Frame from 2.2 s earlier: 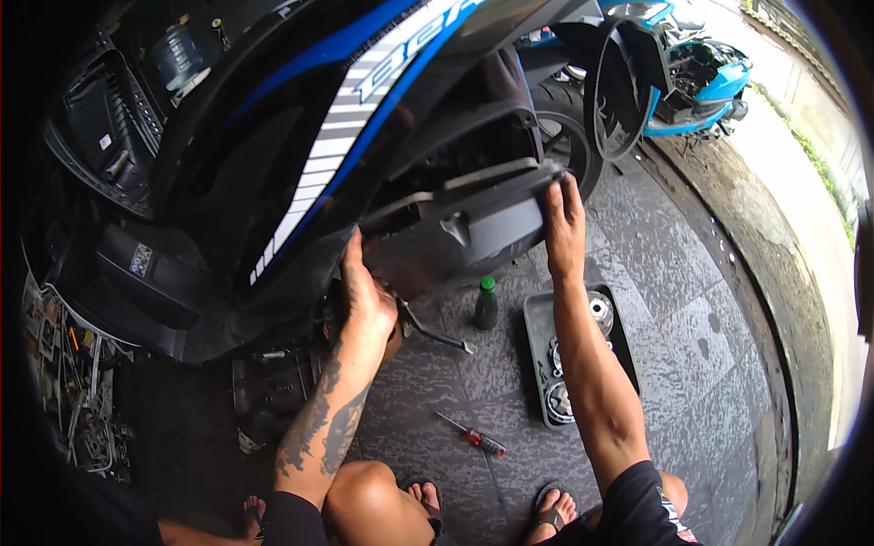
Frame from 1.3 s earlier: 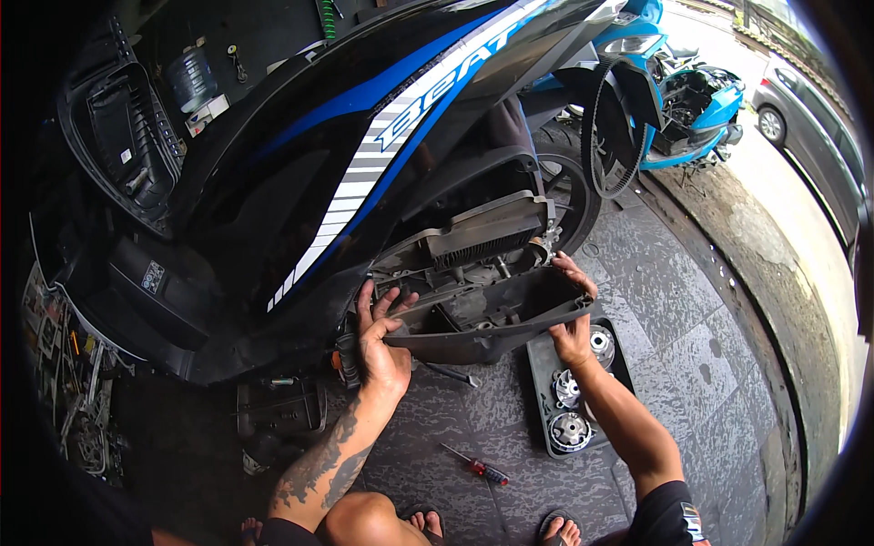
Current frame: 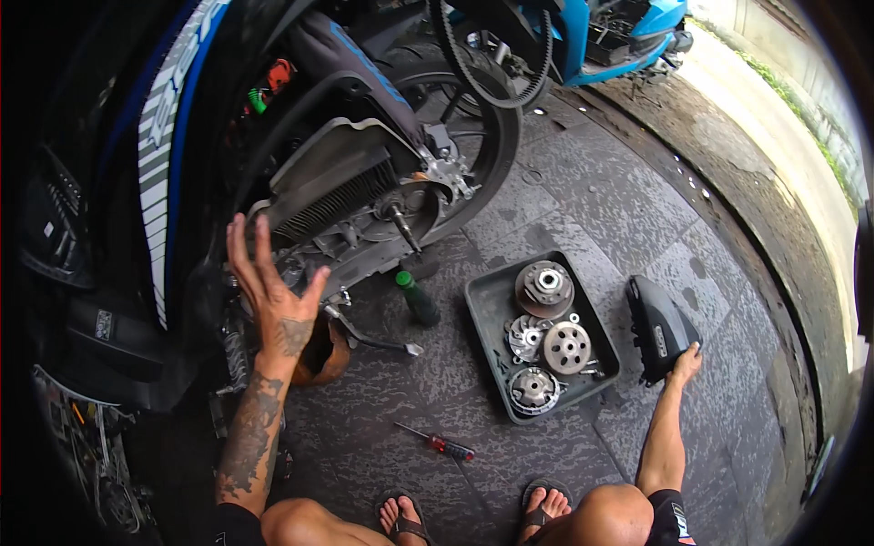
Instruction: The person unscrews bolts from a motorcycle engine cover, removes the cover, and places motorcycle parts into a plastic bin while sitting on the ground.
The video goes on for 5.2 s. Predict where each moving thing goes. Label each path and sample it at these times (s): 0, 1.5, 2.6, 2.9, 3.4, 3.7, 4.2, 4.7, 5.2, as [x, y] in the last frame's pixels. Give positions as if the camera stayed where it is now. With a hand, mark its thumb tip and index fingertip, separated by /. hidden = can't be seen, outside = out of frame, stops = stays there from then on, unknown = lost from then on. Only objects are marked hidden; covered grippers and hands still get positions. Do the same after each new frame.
black plastic air box cover: [661, 328] [626, 290] [626, 290] [626, 290] [626, 290] [613, 284] [606, 268] [552, 232] [572, 240]
pleated air filter: [332, 180] [458, 306] [712, 450] [700, 434] [545, 396] [511, 421] [458, 432] [422, 446] [476, 437]
left hand: [316, 269]/[262, 214] [360, 305]/[367, 283] [485, 388]/[487, 383] [548, 414]/[547, 402] [540, 407]/[531, 386] [511, 428]/[502, 415] [453, 441]/[448, 428] [413, 458]/[410, 439] [467, 432]/[470, 421]
right hand: [697, 339]/[694, 347] [541, 288]/[544, 282] [704, 484]/[699, 483] [692, 476]/[689, 473] [639, 351]/[648, 341] [605, 305]/[633, 263] [607, 285]/[622, 235] [576, 256]/[569, 216] [595, 359]/[611, 331]

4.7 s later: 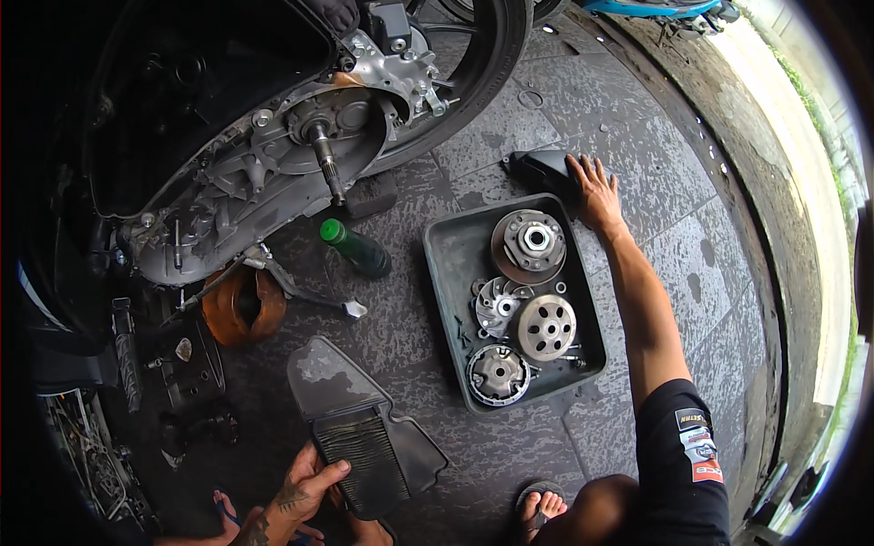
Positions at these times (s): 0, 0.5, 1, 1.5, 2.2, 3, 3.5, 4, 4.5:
black plastic air box cover: [546, 173] [588, 192] stops
pleated air filter: [361, 440] [426, 427] [511, 352] [746, 493] stops
dark green plastic tray: [513, 303] [513, 304] [505, 307] [503, 310] [616, 474] [798, 436] [760, 481] [741, 493] [742, 497]
left hand: [347, 463]/[346, 432] [413, 430]/[418, 410] [502, 351]/[499, 339] [433, 308]/[443, 314] [536, 476]/[522, 473] [819, 385]/[810, 404] [774, 457]/[765, 461] [741, 486]/[736, 483] [756, 505]/[749, 495]
right hand: [572, 207]/[570, 157] [577, 343]/[602, 313] [588, 366]/[601, 346] [573, 319]/[587, 332] [653, 512]/[644, 529] [780, 488]/[770, 501] [745, 515]/[738, 524] [724, 524]/[719, 531] [724, 544]/outside

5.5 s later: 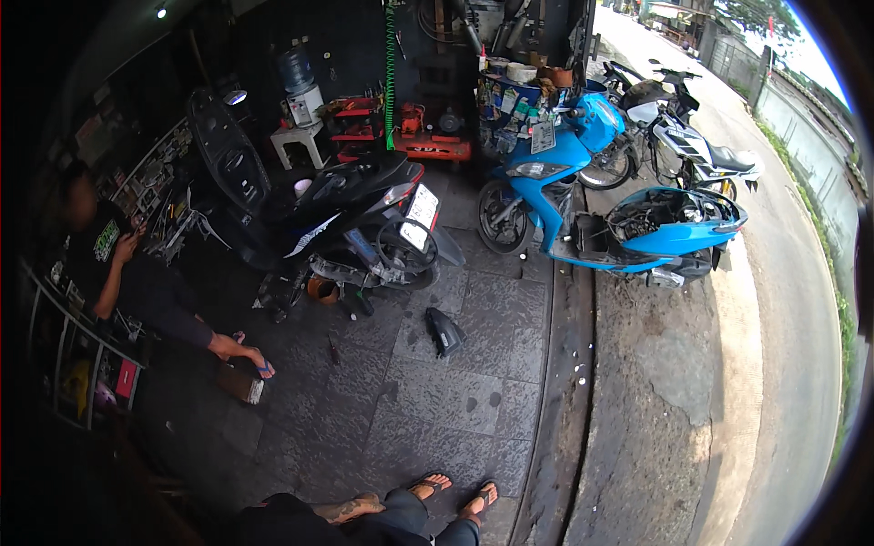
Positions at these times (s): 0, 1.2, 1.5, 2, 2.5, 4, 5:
cut-open black jerrycan: hidden hidden hidden hidden hidden [315, 165] [296, 178]
left hand: [386, 495]/[377, 492] [424, 203]/[417, 201] [468, 231]/[462, 242] [443, 236]/[441, 244] [379, 193]/[379, 195] [337, 155]/[338, 162] [338, 143]/[341, 149]
right hand: [517, 519]/[520, 522] [562, 326]/[563, 331] [543, 259]/[545, 264] [488, 186]/[489, 191] [425, 165]/[428, 168] [314, 177]/[315, 173] [309, 179]/[307, 180]

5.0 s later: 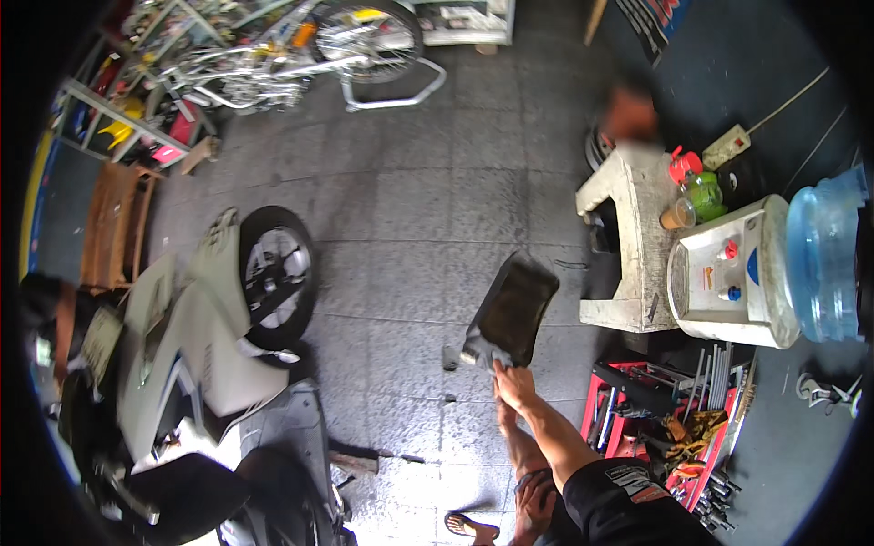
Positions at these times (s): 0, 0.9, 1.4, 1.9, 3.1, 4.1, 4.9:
cut-open black jerrycan: [511, 311] outside outside outside [229, 542] [228, 510] [227, 508]
clutch pulley assembly: hidden hidden hidden [190, 503] [190, 503] [192, 499] [217, 516]
left hand: [554, 490]/[549, 481] outside outside outside outside [234, 522]/[236, 522] [231, 518]/[235, 518]
right hand: [494, 377]/[498, 363] outside outside outside [179, 514]/[177, 509] [193, 500]/[187, 501] [217, 515]/[222, 522]

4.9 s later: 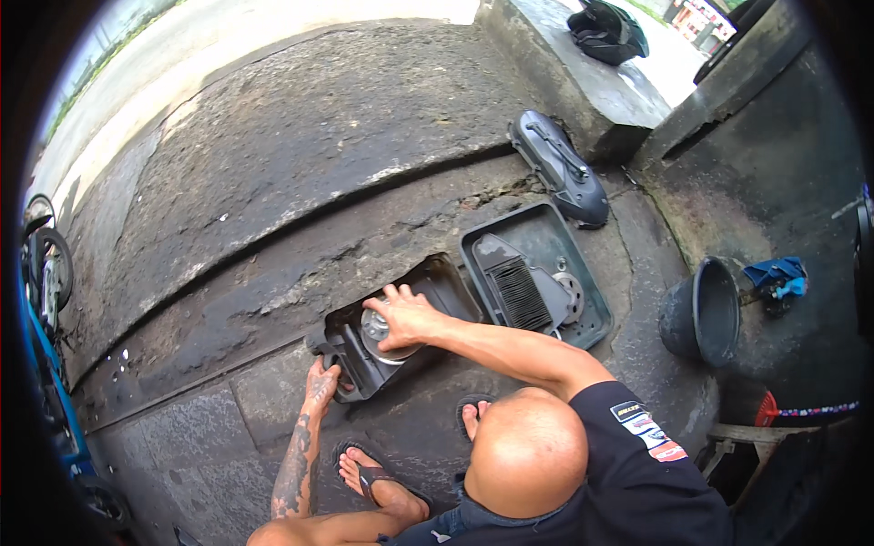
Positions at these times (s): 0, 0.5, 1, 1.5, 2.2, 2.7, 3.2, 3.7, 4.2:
pleated air filter: [520, 289] [520, 289] [522, 287] [507, 293] [512, 301] [630, 235] stops
steel clutch bell with holes: [568, 295] [567, 288] [567, 284] [534, 278] [424, 279] stops
round metal variator pulley: [538, 349] [538, 349] [538, 349] [538, 349] [538, 349] [538, 349] [536, 339] [530, 328] [435, 302]
left hand: [341, 369]/[340, 353] [320, 355]/[293, 321] [524, 317]/[484, 294] [495, 332]/[488, 318] [500, 349]/[494, 328] [512, 341]/[504, 314] [525, 363]/[511, 324] [481, 335]/[472, 308] [397, 318]/[389, 297]
right hand: [387, 348]/[370, 303] [547, 261]/[553, 247] [561, 334]/[553, 276] [537, 308]/[537, 246] [534, 288]/[558, 273] [658, 237]/[663, 234] [526, 346]/[548, 326] [538, 326]/[549, 306] [439, 311]/[437, 293]

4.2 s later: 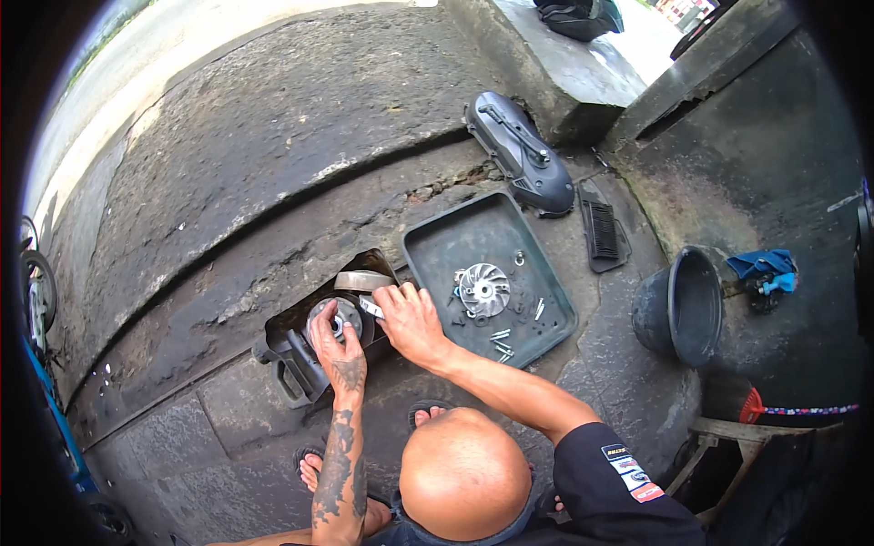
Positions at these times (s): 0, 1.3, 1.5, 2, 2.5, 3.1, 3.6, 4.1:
dark green plastic tray: [490, 283] [490, 283] [490, 283] [491, 289] [510, 251] [313, 228] [276, 246] [256, 297]
finned silver pulley plate: [483, 289] [338, 289] [328, 305] [341, 318] [337, 337] stops
left hand: [344, 324]/[335, 302] [325, 299]/[327, 285] [308, 321]/[315, 302] [351, 356]/[356, 313] [362, 334]/[355, 308] [254, 340]/[262, 313] [261, 341]/[275, 314] [257, 365]/[269, 334]
right hand: [386, 315]/[382, 297] [347, 325]/[368, 275] [448, 297]/[461, 271] [547, 278]/[560, 273] [575, 268]/[578, 273] [385, 208]/[390, 189] [340, 254]/[328, 206] [348, 307]/[276, 265]

